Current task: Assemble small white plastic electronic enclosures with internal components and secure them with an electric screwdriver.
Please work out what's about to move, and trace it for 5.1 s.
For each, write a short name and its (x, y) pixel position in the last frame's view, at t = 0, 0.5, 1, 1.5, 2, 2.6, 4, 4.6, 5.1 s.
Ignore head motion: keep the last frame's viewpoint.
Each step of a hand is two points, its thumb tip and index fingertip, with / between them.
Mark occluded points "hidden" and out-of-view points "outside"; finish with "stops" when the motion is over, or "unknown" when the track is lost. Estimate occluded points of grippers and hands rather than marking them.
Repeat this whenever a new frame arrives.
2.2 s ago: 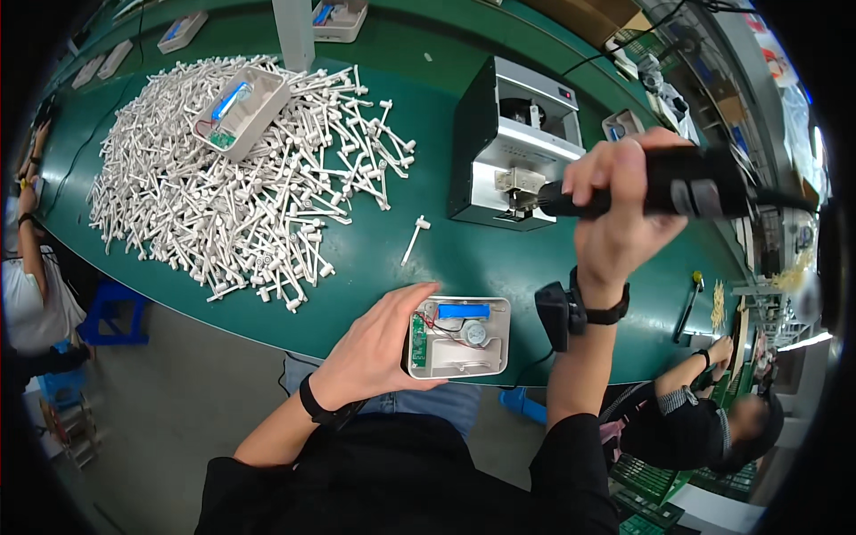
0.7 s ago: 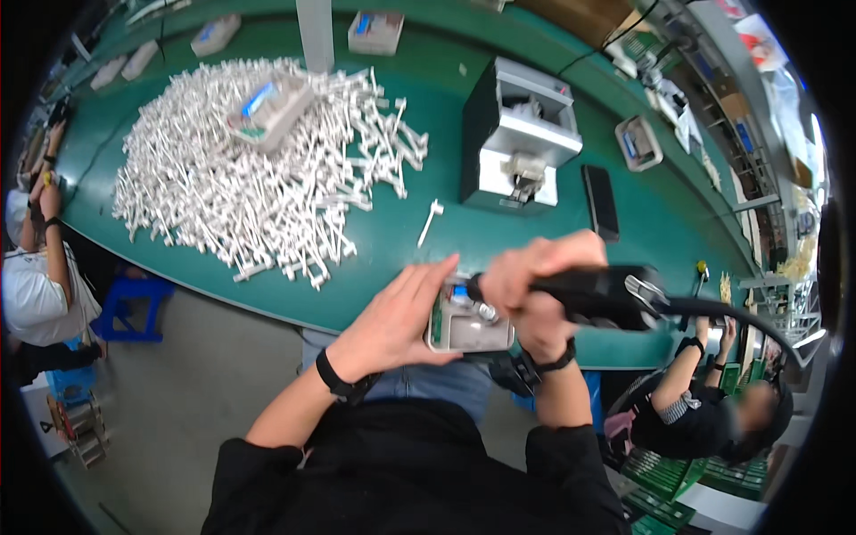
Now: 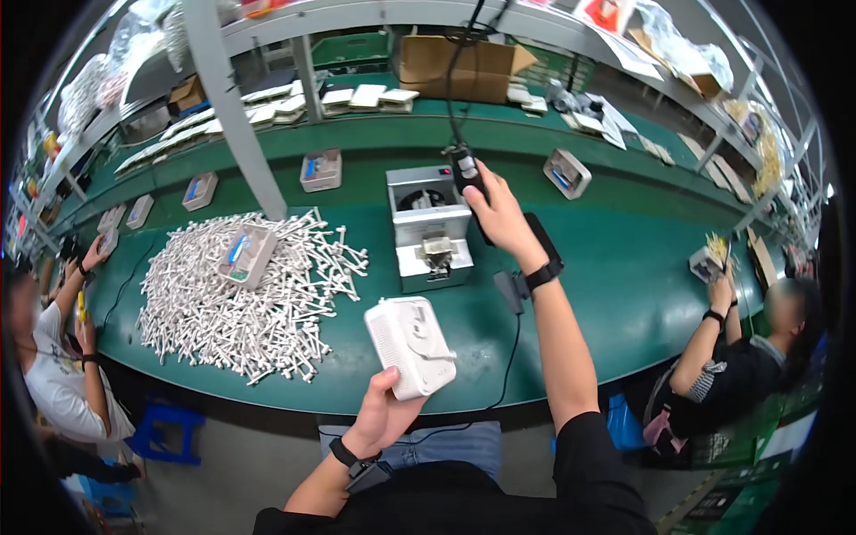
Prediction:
white enclosure with blue battery: (409, 346) (547, 303) (633, 273) (633, 273) (633, 273) (633, 273) (633, 273) hidden hidden
white enclosure with blue battery: (321, 170) (321, 170) (336, 164) (293, 192) (364, 364) (376, 386) (371, 401) (382, 367) (428, 365)
small white plastic arm: (378, 316) (378, 316) (378, 316) (392, 354) (409, 398) (419, 402) (402, 407) (408, 378) hidden
left hand: (388, 366)/(419, 338) (443, 343)/(440, 307) (350, 170)/(310, 171) (254, 214)/(305, 196) (339, 383)/(373, 346) (356, 422)/(389, 367) (363, 421)/(367, 352) (367, 404)/(367, 330) (428, 395)/(423, 328)
right hand: (472, 189)/(476, 170) (559, 331)/(575, 310) (640, 285)/(652, 279) (378, 309)/(390, 302) (415, 379)/(413, 378) (427, 382)/(418, 379) (414, 380)/(398, 385) (430, 344)/(438, 351) (539, 254)/(552, 236)

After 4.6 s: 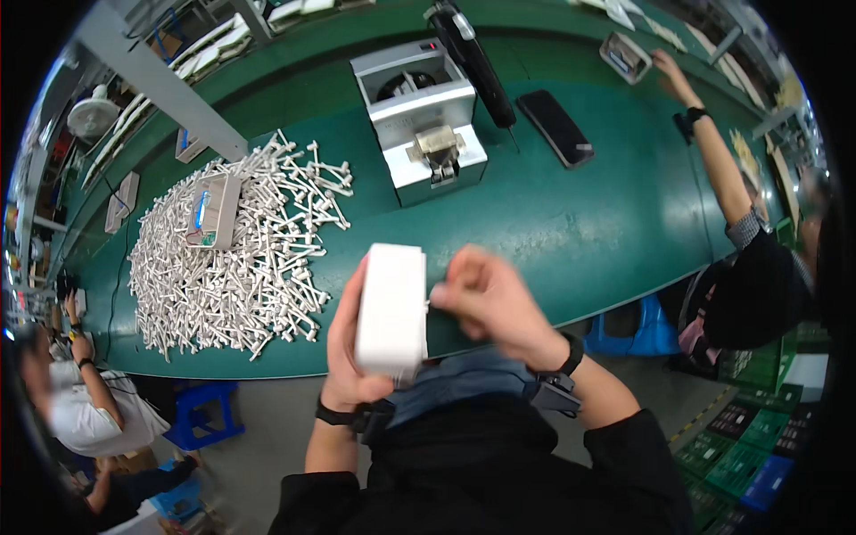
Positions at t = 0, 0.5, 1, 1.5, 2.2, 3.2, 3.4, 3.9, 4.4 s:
black electric screwdriver: (473, 64) (473, 64) (473, 64) (473, 64) (523, 84) (459, 86) (462, 85) (341, 240) (365, 228)
white enclosure with blue battery: (392, 310) (447, 294) (426, 303) (426, 302) (435, 294) stops
left hand: (379, 373)/(364, 267) (454, 330)/(435, 250) (430, 348)/(371, 268) (426, 345)/(371, 268) (438, 336)/(390, 262) (443, 334)/(392, 263) stops
right hand: (448, 271)/(460, 278) (563, 139)/(575, 117) (560, 171)/(576, 129) (534, 140)/(558, 96) (505, 72)/(492, 6) (459, 34)/(446, 37) (459, 39)/(456, 38) (358, 247)/(370, 200) (367, 217)/(393, 186)

